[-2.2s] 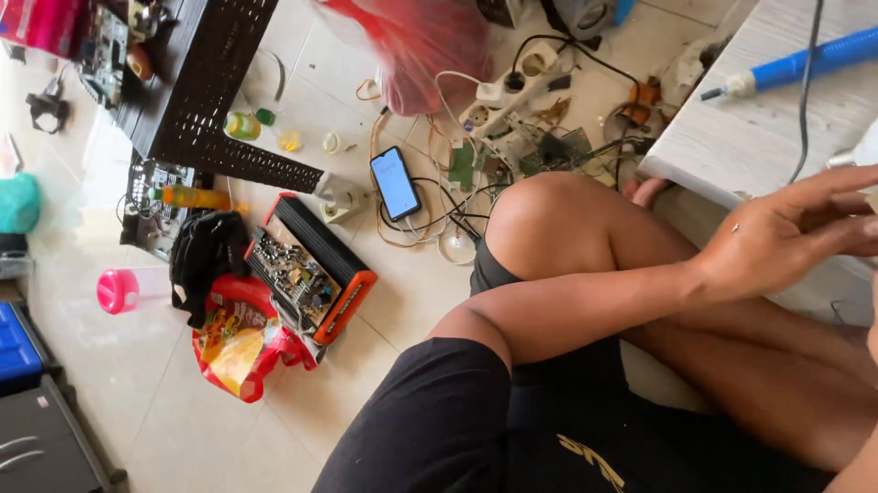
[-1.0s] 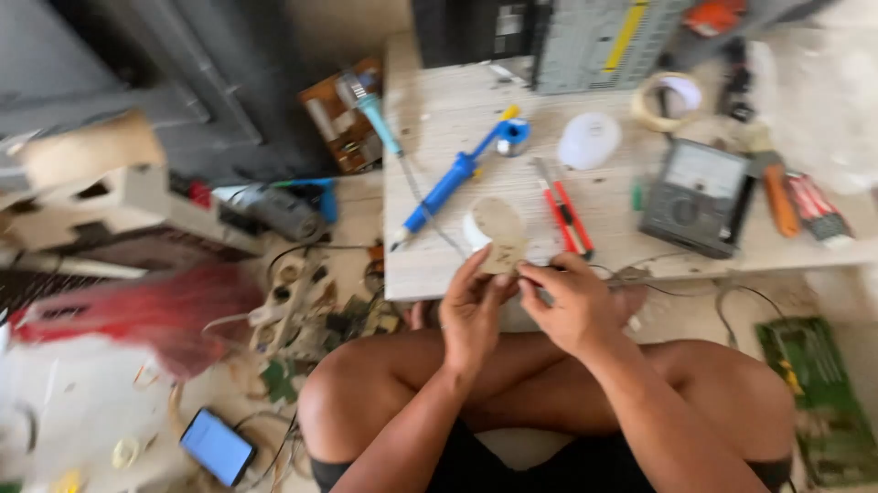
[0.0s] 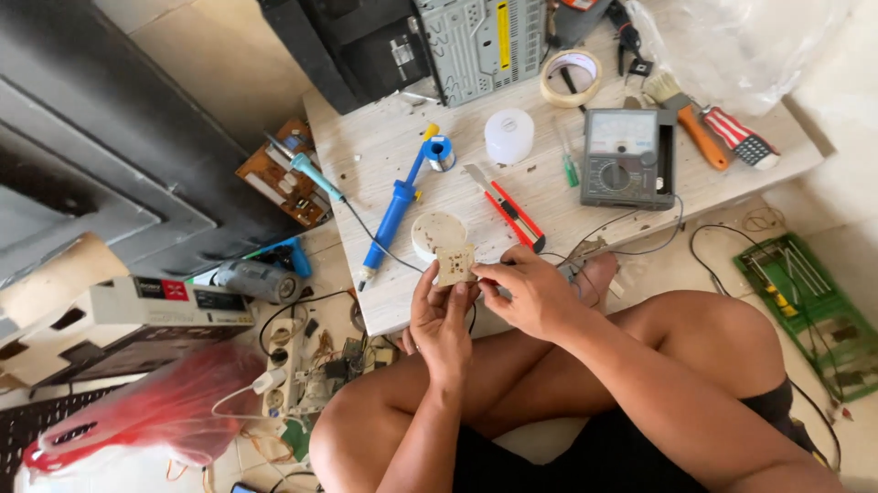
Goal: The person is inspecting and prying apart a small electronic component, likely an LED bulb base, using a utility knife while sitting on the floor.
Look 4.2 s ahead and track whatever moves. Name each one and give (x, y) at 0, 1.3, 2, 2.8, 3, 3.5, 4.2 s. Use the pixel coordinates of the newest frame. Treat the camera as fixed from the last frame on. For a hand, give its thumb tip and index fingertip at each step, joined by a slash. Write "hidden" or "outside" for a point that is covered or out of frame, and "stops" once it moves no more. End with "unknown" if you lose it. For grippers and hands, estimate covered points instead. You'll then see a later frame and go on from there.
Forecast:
white bulb housing: (438, 233) (452, 223) (453, 225) (456, 228) (458, 235) (449, 236) (451, 239)
red and black multimeter probes: (495, 275) (523, 268) (513, 309) (506, 295) (507, 291) (527, 249) (517, 250)
left hand: (461, 288)/(433, 263) (456, 278)/(430, 249) (440, 282)/(429, 264) (445, 281)/(437, 266) (433, 281)/(433, 267) (449, 273)/(448, 254) (451, 272)/(455, 255)
right hand: (487, 281)/(476, 272) (502, 265)/(510, 267) (506, 317)/(521, 320) (503, 313)/(486, 283) (500, 302)/(484, 276) (532, 256)/(524, 251) (524, 259)/(512, 254)

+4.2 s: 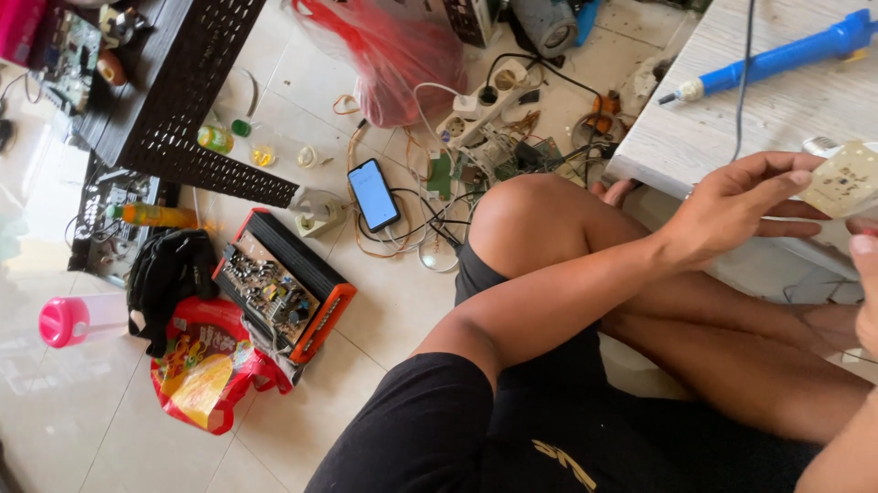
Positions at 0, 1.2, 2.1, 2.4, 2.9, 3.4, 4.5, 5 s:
square LED circuit board: (846, 179) (833, 197) (832, 198) (822, 197) (815, 198) (822, 203) stops
white bulb housing: (826, 147) outside outside outside outside outside outside outside
red and black multimeter probes: (864, 227) (846, 245) (861, 244) (859, 241) (853, 249) (861, 252) outside outside
left hand: (799, 180)/(824, 167) (793, 197)/(807, 185) (793, 199)/(801, 187) (785, 202)/(794, 189) (776, 201)/(782, 189) (784, 211)/(788, 196) (780, 202)/(792, 188) (776, 200)/(789, 184)
right hand: (860, 242)/(847, 226) (822, 231)/(838, 209) (831, 233)/(842, 210) (830, 234)/(837, 215) (838, 239)/(852, 219) (835, 237)/(849, 219) (874, 248)/outside outside

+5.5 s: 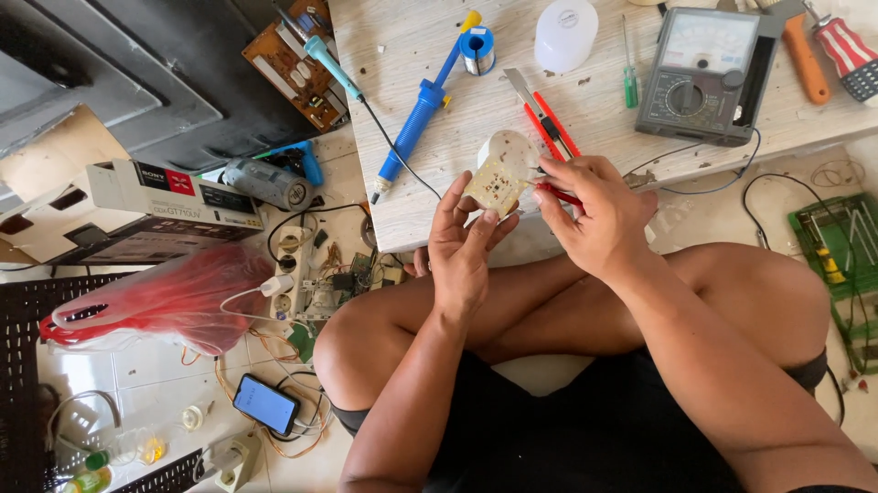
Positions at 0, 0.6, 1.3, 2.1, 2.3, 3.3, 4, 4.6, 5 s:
square LED circuit board: (495, 188) (503, 191) (506, 190) (508, 191) (508, 190) (461, 167) (489, 171) (478, 166) (482, 168)
white bulb housing: (506, 153) (495, 150) (495, 150) (495, 150) (495, 150) (455, 132) (468, 143) (460, 128) (464, 129)
red and black multimeter probes: (560, 192) (537, 205) (545, 203) (546, 201) (547, 201) (528, 264) (556, 259) (555, 247) (594, 224)
left hand: (491, 214)/(464, 172) (501, 221)/(480, 192) (502, 222)/(485, 197) (503, 225)/(486, 201) (503, 223)/(486, 200) (458, 192)/(432, 162) (482, 198)/(471, 167) (466, 188)/(461, 171) (470, 192)/(467, 179)
right hand: (540, 189)/(536, 158) (520, 212)/(509, 194) (520, 212)/(510, 195) (518, 211)/(508, 199) (520, 210)/(508, 200) (528, 261)/(534, 254) (571, 217)/(569, 212) (549, 225)/(544, 215) (572, 187)/(567, 175)

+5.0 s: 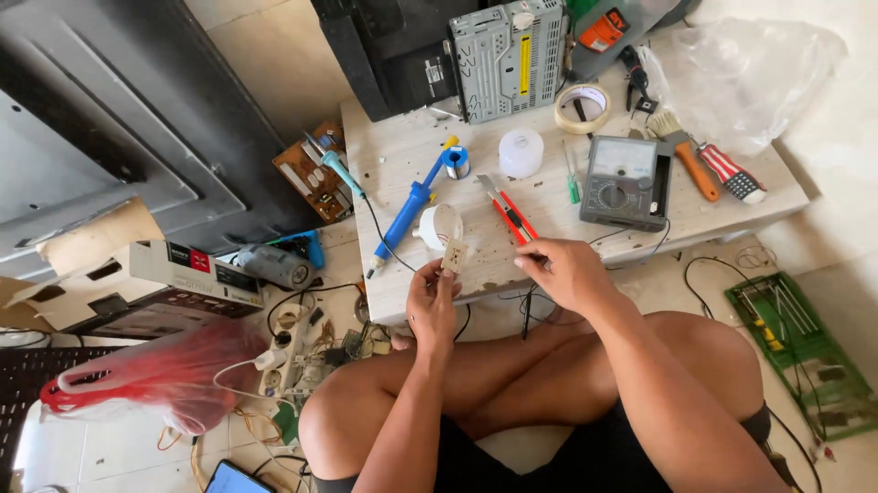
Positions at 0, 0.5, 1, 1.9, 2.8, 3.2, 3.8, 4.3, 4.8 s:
square LED circuit board: (454, 256) (454, 255) (457, 248) (455, 266) (477, 272) (472, 273) (486, 279) (485, 281) (483, 286)
white bulb housing: (439, 226) (440, 226) (442, 220) (438, 239) (466, 253) (458, 272) (474, 281) (470, 282) (469, 288)
red and black multimeter probes: (532, 278) (538, 301) (540, 306) (501, 320) (501, 320) hidden hidden hidden hidden
left hand: (445, 274)/(442, 265) (455, 279)/(447, 264) (443, 287)/(433, 274) (452, 277)/(443, 268) (448, 289)/(430, 256) (478, 287)/(449, 245) (499, 298)/(464, 262) (503, 309)/(450, 267) (505, 307)/(457, 270)
right hand: (523, 266)/(519, 258) (525, 257)/(528, 236) (535, 260)/(536, 240) (504, 272)/(504, 247) (475, 296)/(478, 255) (477, 305)/(480, 255) (488, 302)/(493, 264) (485, 304)/(489, 274) (488, 308)/(487, 278)

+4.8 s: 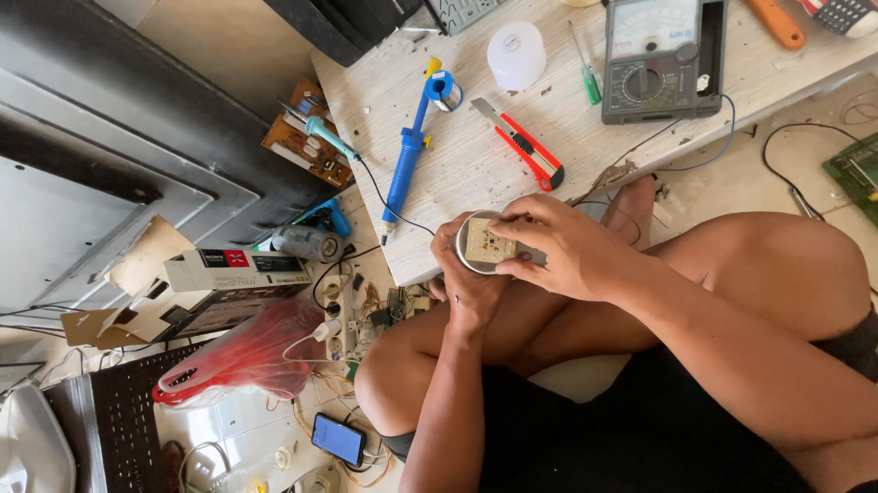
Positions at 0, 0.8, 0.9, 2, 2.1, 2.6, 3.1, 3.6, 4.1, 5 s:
square LED circuit board: (488, 242) (496, 251) (495, 251) (484, 251) (484, 250) (494, 248) (504, 248) (501, 243) (505, 253) (501, 252)
white bulb housing: (476, 242) (485, 247) (486, 248) (477, 247) (476, 247) (485, 246) (489, 245) (487, 243) (492, 249) (493, 251)
left hand: (525, 253)/(460, 222) (488, 273)/(472, 222) (487, 273)/(469, 223) (499, 267)/(467, 223) (500, 269)/(466, 222) (504, 282)/(475, 216) (512, 282)/(477, 216) (519, 272)/(473, 214) (511, 290)/(474, 212) (517, 284)/(479, 212)
right hand: (500, 266)/(493, 230) (509, 278)/(504, 244) (509, 275)/(502, 243) (509, 249)/(502, 234) (508, 248)/(500, 232) (514, 266)/(510, 224) (523, 274)/(524, 229) (519, 266)/(526, 226) (525, 276)/(522, 231) (518, 275)/(516, 239)

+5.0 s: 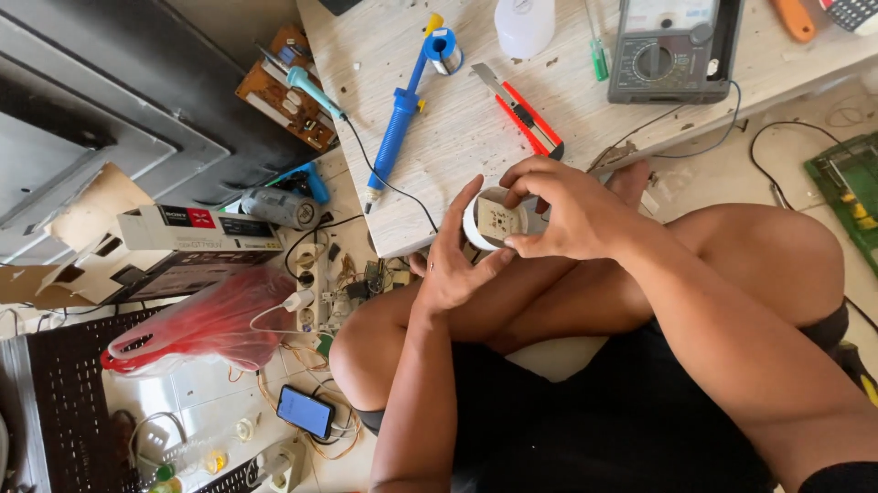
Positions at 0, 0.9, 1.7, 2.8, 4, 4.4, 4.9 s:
white bulb housing: (490, 219) (492, 213) (494, 218) (491, 223) (472, 209) stops
left hand: (512, 254)/(476, 177) (484, 240)/(479, 182) (493, 247)/(491, 182) (488, 252)/(486, 184) (475, 231)/(472, 184) (478, 231)/(469, 181) (481, 226)/(463, 175)
right hand: (514, 246)/(514, 208) (509, 246)/(509, 199) (507, 250)/(509, 205) (507, 252)/(513, 206) (505, 229)/(512, 189) (502, 231)/(501, 192) (502, 231)/(501, 192)

